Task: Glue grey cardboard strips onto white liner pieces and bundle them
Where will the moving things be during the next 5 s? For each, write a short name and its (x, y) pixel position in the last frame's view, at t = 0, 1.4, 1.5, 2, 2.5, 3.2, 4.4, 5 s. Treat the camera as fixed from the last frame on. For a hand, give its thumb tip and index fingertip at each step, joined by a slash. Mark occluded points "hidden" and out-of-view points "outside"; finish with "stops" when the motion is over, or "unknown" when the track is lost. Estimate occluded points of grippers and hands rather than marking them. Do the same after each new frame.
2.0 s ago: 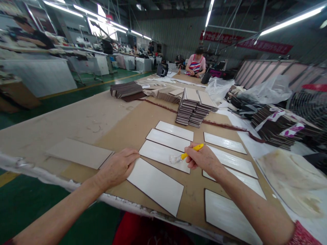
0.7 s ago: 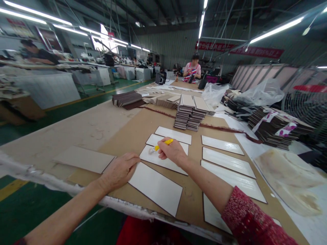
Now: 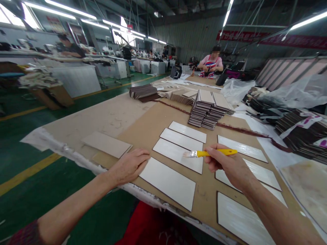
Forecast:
yellow-handled glue brush: (208, 154) (180, 170) (186, 173) (215, 187) (160, 165) (155, 166) (217, 198) (175, 177)
left hand: (146, 161)/(152, 159) (133, 174)/(137, 170) stops
right hand: (205, 148)/(205, 151) (178, 167)/(178, 174) (185, 170)/(186, 178) (211, 182)/(214, 193) (159, 163)/(156, 168) (155, 164)/(153, 170) (212, 196)/(213, 209) (175, 176)/(172, 183)

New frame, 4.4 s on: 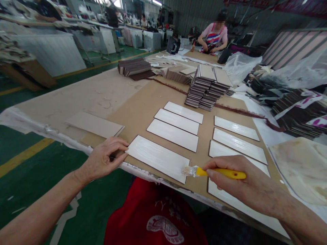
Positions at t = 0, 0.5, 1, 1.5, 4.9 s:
yellow-handled glue brush: (212, 173) (169, 155) (151, 139) (154, 137) hidden
grey cardboard strip: (95, 125) (95, 125) (95, 125) (95, 125) (102, 126)
left hand: (126, 155)/(128, 151) (126, 153)/(128, 151) (126, 153)/(128, 151) (126, 154)/(128, 151) (96, 134)/(112, 120)
right hand: (207, 172)/(206, 182) (169, 154)/(166, 161) (151, 138)/(150, 143) (154, 137)/(154, 142) unknown

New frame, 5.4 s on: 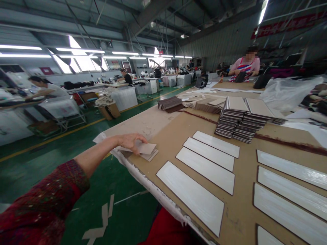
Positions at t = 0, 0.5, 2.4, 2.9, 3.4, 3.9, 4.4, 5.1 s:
grey cardboard strip: (142, 147) (187, 182) (188, 188) (187, 188) stops
left hand: (138, 153)/(146, 144) (184, 195)/(201, 175) (158, 176)/(163, 166) (158, 176)/(164, 166) (158, 176)/(165, 171) (159, 179)/(164, 174) (159, 179)/(164, 174) (166, 196)/(173, 178)

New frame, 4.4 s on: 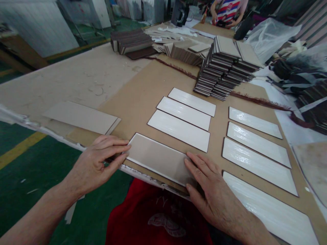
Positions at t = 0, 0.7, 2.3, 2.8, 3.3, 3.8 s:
white liner piece with dark edges: (159, 159) (159, 159) (261, 40) (238, 33) (232, 41) (232, 41)
grey cardboard strip: (160, 159) (162, 158) (265, 35) (239, 31) (232, 40) (232, 40)
left hand: (126, 155)/(133, 148) (139, 172)/(146, 150) unknown
right hand: (192, 184)/(183, 161) (175, 186)/(173, 166) (326, 76)/(320, 52) (241, 43)/(242, 46) (229, 63)/(222, 62) (220, 145)/(212, 128)

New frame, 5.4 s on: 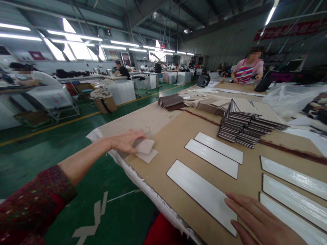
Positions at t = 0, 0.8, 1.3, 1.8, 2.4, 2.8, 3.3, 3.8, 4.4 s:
grey cardboard strip: (140, 144) (229, 158) (219, 185) (203, 190) (200, 191) (199, 190) (197, 190) stops
left hand: (138, 152)/(147, 142) (168, 170)/(175, 146) (175, 189)/(182, 162) (169, 185)/(176, 162) (169, 181)/(177, 163) (169, 180)/(177, 164) (169, 183)/(177, 173) (168, 184)/(177, 173) (170, 185)/(180, 177)
right hand: (234, 218)/(219, 197) (257, 197)/(258, 171) (258, 227)/(254, 193) (242, 225)/(233, 191) (238, 226)/(227, 191) (235, 224)/(225, 191) (236, 231)/(223, 194) (236, 232)/(221, 196) (229, 229)/(218, 206)

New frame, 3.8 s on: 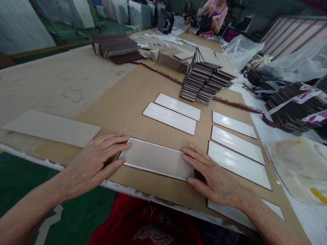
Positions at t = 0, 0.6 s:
right hand: (191, 180)/(181, 156) (186, 180)/(178, 164)

